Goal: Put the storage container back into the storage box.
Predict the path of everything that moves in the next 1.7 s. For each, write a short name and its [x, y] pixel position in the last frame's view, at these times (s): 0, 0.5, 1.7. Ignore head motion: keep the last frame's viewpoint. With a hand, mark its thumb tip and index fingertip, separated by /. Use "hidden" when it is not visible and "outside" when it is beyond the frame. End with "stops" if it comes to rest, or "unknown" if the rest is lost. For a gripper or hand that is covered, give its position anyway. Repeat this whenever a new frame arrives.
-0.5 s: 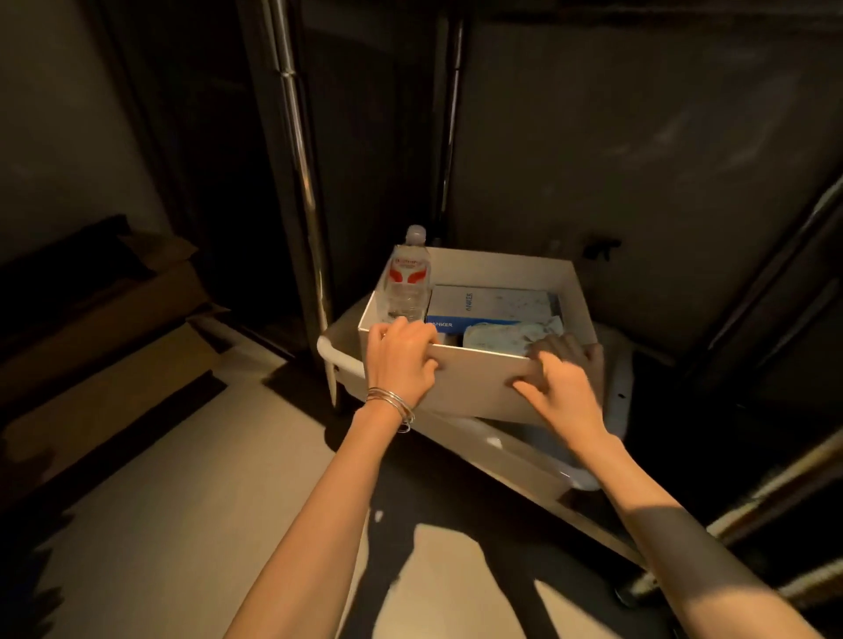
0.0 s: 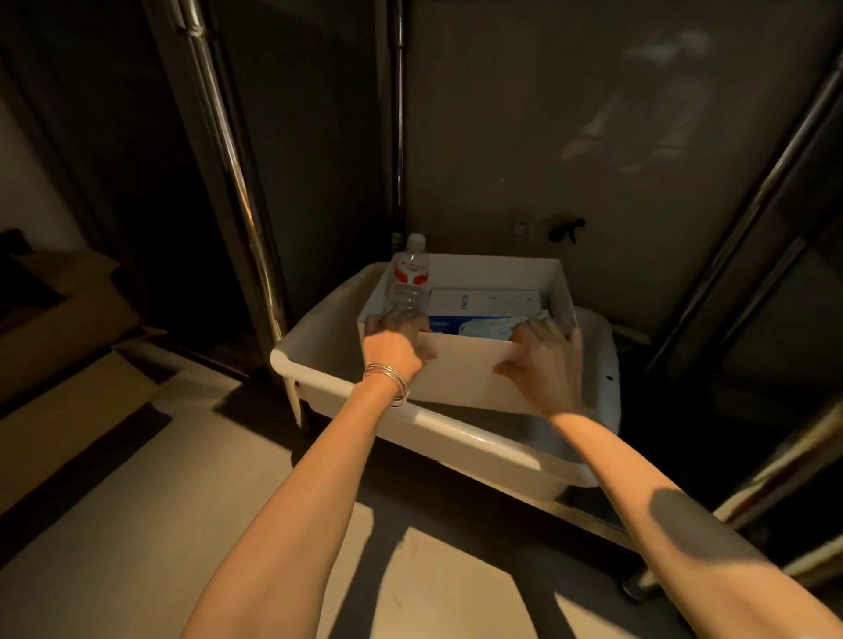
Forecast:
small white storage container with supplies: [472, 332] [461, 357] [470, 296]
left hand: [429, 343]/[414, 326] [432, 373]/[428, 358] [423, 351]/[396, 323]
right hand: [501, 370]/[513, 342] [496, 391]/[492, 378] [471, 358]/[489, 338]

